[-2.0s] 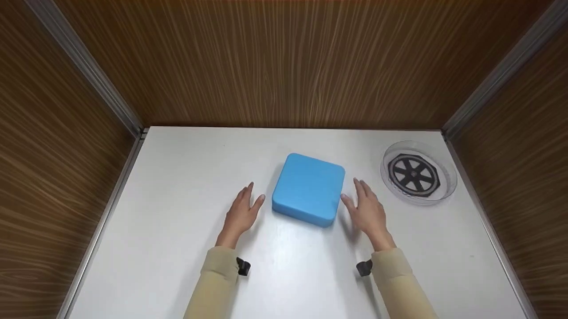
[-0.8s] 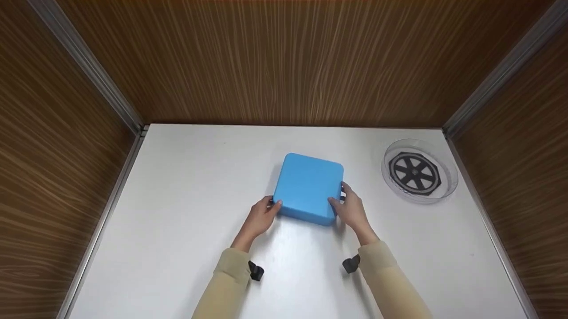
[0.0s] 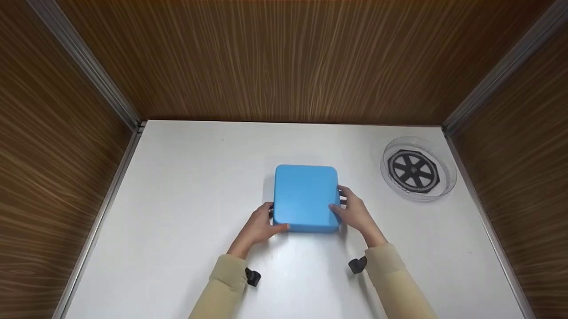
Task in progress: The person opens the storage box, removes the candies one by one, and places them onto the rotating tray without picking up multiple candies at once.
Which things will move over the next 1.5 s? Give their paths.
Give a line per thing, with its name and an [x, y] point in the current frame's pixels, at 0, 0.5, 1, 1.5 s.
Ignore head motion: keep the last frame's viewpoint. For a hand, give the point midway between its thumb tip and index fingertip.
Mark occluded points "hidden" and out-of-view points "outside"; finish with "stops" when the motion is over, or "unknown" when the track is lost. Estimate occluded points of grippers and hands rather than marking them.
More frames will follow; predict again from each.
right hand: [339, 192] [340, 196] [340, 193] [301, 176]

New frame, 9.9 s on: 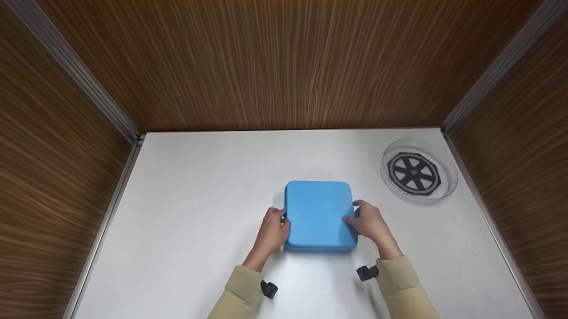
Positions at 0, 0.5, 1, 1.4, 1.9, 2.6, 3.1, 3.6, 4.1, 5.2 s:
blue square box lid: [319, 214] [319, 210] [299, 204] [271, 202] [242, 205] [227, 212] [226, 216] stops
left hand: [292, 211] [291, 208] [271, 201] [244, 201] [216, 204] [202, 213] [205, 216] [208, 216] [209, 217] [250, 201]
right hand: [354, 207] [353, 205] [333, 197] [306, 198] [279, 201] [264, 209] [261, 218] [259, 219] [257, 221] [303, 194]

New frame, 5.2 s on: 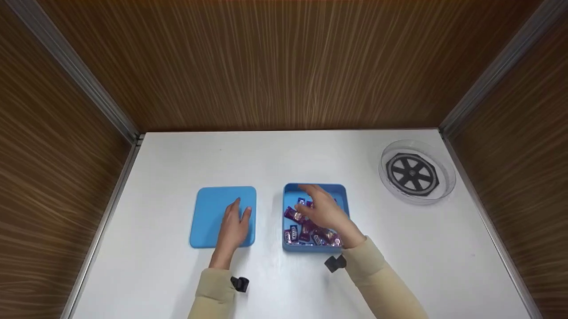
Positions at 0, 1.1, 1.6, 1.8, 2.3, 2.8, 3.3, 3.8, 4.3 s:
blue square storage box: [317, 217] [317, 217] [314, 210] [312, 206] stops
purple wrapped candy: [326, 234] [326, 234] [326, 234] [326, 234] [326, 234] [326, 234] [326, 234] [317, 216] [315, 216]
left hand: [249, 201] [287, 213] [286, 206] [286, 203] stops
right hand: [302, 194] [353, 199] [349, 194] [348, 191] [347, 190] [345, 187] [322, 204] [320, 212] [319, 211]

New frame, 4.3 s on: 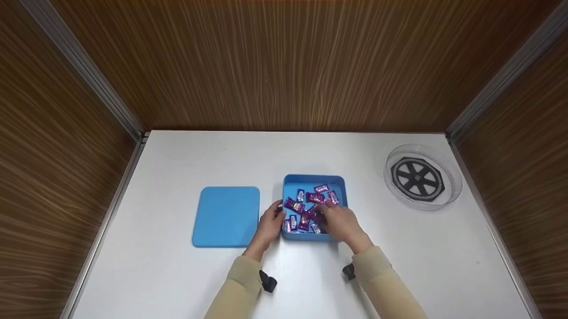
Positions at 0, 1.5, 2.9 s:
purple wrapped candy: [322, 222] [342, 194] [419, 183]
right hand: [323, 213] [345, 195] [422, 181]

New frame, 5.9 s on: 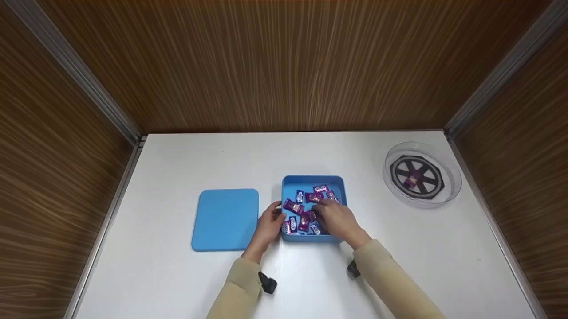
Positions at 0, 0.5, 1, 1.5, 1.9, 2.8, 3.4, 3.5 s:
purple wrapped candy: [312, 214] [313, 216] [315, 216] [315, 213] [329, 206] [383, 186] [418, 182] [417, 178]
right hand: [319, 209] [320, 213] [318, 214] [321, 211] [336, 206] [392, 186] [426, 179] [427, 180]

